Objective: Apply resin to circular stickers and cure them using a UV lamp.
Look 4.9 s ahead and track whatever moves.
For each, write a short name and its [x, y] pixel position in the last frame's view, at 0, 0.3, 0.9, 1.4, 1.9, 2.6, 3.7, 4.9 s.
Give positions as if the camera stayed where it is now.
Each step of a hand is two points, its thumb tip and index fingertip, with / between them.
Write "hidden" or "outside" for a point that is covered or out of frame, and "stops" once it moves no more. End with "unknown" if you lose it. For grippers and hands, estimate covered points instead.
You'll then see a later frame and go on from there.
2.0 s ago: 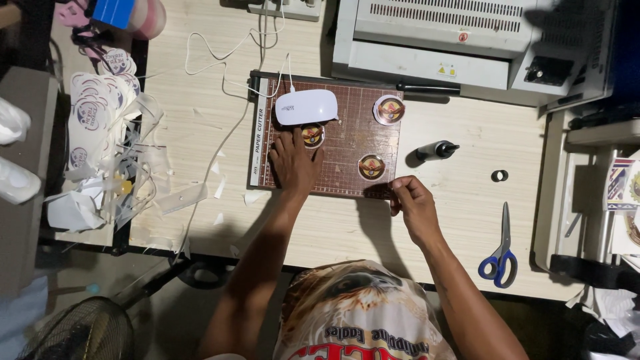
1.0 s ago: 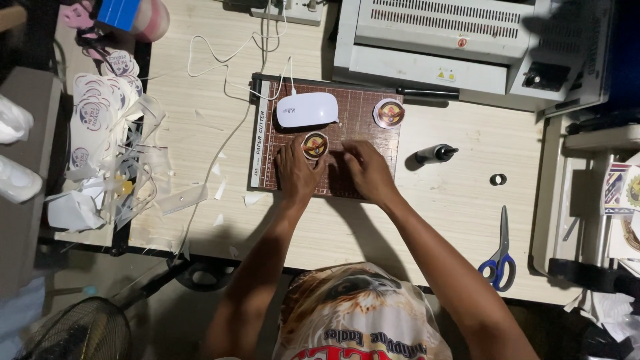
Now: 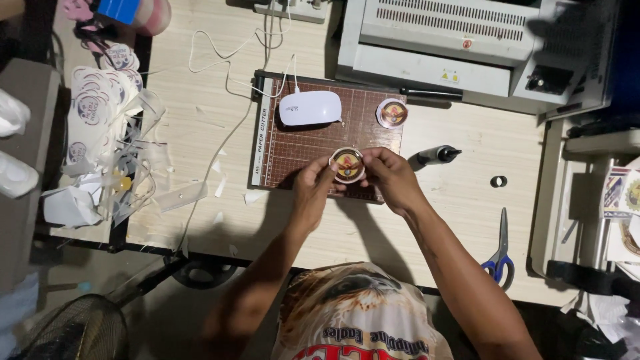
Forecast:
round eagle logo sticker: [346, 165] [363, 177] [378, 189] [383, 195] [385, 196] [385, 197] [387, 196] [380, 193]
left hand: [335, 166]/[338, 157] [351, 178]/[363, 172] [349, 183]/[368, 180] [357, 194]/[372, 187] [361, 192]/[377, 188] [363, 194]/[378, 189] [360, 193]/[373, 186] [364, 194]/[366, 179]
right hand: [368, 156]/[359, 157] [388, 167]/[373, 167] [411, 185]/[392, 181] [401, 179]/[393, 177] [400, 179]/[391, 179] [401, 178]/[391, 179] [414, 176]/[390, 174] [396, 188]/[386, 178]

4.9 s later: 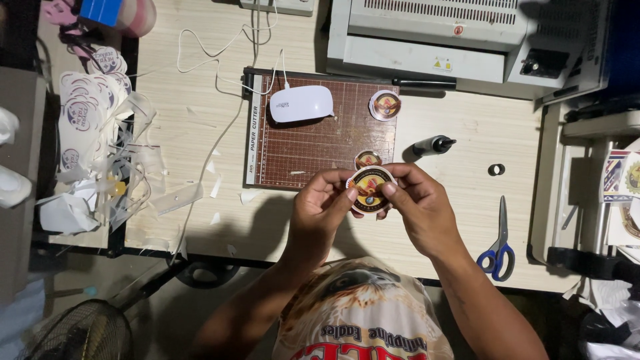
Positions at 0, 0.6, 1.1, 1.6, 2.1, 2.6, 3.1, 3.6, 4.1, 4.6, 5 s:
left hand: [353, 191]/[356, 176] [350, 187]/[352, 179] [336, 181]/[349, 176] [336, 181]/[346, 179] [338, 182]/[346, 184] [333, 180]/[343, 181] [333, 179]/[342, 180] [334, 181]/[342, 182] [333, 181]/[343, 179] [335, 184]/[343, 181] [334, 187]/[344, 182]
right hand: [386, 184]/[377, 173] [386, 188]/[378, 178] [402, 183]/[381, 176] [403, 182]/[383, 177] [399, 178]/[384, 175] [395, 177]/[379, 173] [392, 175]/[377, 172] [392, 175]/[375, 172] [393, 177]/[375, 174] [397, 178]/[380, 173] [405, 183]/[388, 174]

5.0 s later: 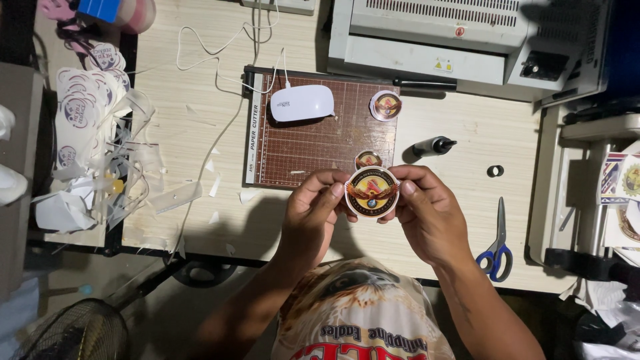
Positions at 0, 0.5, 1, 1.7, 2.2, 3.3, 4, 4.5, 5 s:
round eagle logo sticker: [372, 192] [374, 192] [376, 196] [381, 192] [383, 194] [384, 198] [385, 195] [373, 188] [313, 178]
left hand: [337, 186]/[347, 181] [338, 188]/[348, 180] [339, 194]/[353, 176] [346, 195]/[354, 183] [347, 198]/[354, 184] [351, 204]/[358, 180] [351, 202]/[362, 179] [339, 189]/[352, 174] [301, 174]/[301, 166]
right hand: [408, 183]/[391, 174] [410, 186]/[391, 172] [410, 185]/[386, 173] [415, 179]/[385, 174] [417, 180]/[385, 175] [416, 181]/[385, 173] [420, 183]/[399, 169] [409, 183]/[392, 166] [324, 185]/[327, 167]

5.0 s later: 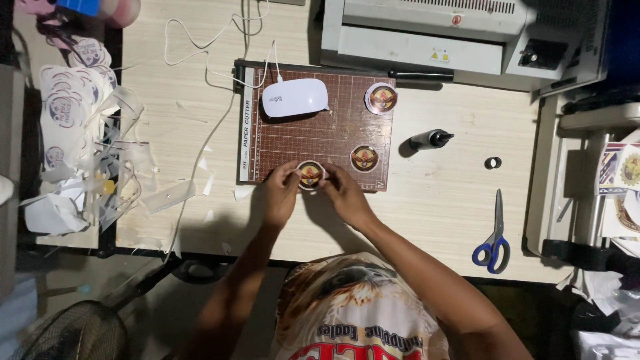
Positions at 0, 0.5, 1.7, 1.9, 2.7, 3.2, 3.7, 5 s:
round eagle logo sticker: [310, 175] [300, 168] [292, 176] stops
round eagle logo sticker: [364, 158] [364, 158] [364, 158] [361, 159] [343, 155] stops
left hand: [298, 171]/[298, 163] [293, 171]/[285, 158] [348, 166]/[346, 153] [348, 166]/[347, 154] [328, 152]/[328, 145] [324, 177]/[322, 162] [327, 175]/[324, 158] [329, 172]/[327, 156]
right hand: [321, 182]/[324, 163] [342, 187]/[345, 166] [391, 166]/[395, 144] [390, 165]/[394, 145] [370, 151]/[371, 136] [377, 163]/[377, 147] [374, 170]/[374, 153] [371, 155]/[372, 134]

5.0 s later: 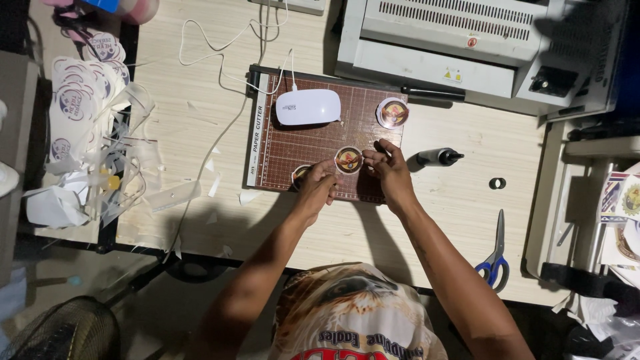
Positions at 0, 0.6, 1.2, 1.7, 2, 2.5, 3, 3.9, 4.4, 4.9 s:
round eagle logo sticker: [348, 159] [337, 152] [320, 141] [316, 137] [316, 138] [314, 136] [310, 135] [310, 135] hidden hidden
left hand: [335, 178]/[333, 161] [328, 169]/[327, 154] [308, 155]/[308, 143] [302, 156]/[299, 141] [306, 155]/[304, 140] [303, 152]/[301, 137] [301, 149]/[300, 137] [303, 149]/[299, 133] [288, 159]/[282, 138] [282, 182]/[278, 160]
right hand: [377, 163]/[379, 142] [367, 153]/[368, 136] [347, 137]/[349, 124] [347, 146]/[351, 125] [344, 145]/[348, 123] [340, 144]/[351, 120] [336, 147]/[346, 121] [332, 148]/[345, 117] [332, 122]/[341, 75] [330, 133]/[323, 90]

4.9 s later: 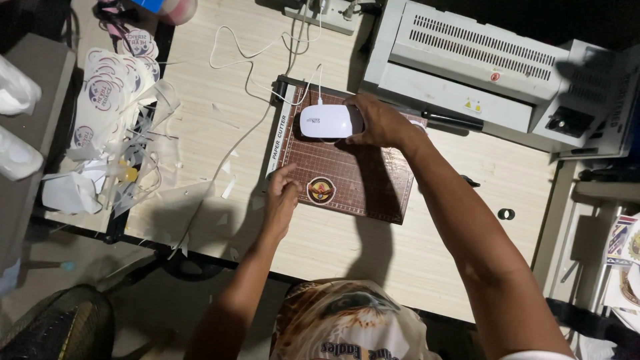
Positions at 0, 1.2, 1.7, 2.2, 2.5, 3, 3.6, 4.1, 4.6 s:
left hand: [297, 187]/[295, 165] [296, 194]/[294, 173] [297, 193]/[295, 172] [298, 193]/[296, 172] [299, 192]/[295, 172] [297, 193]/[295, 177] [319, 211]/[302, 174] [318, 212]/[310, 179] [322, 214]/[313, 181]
right hand: [350, 145]/[348, 103] [348, 146]/[346, 107] [348, 145]/[346, 104] [346, 145]/[344, 104] [346, 145]/[343, 105] [359, 142]/[360, 124] [350, 198]/[345, 175] [344, 199]/[341, 177] [351, 200]/[348, 179]

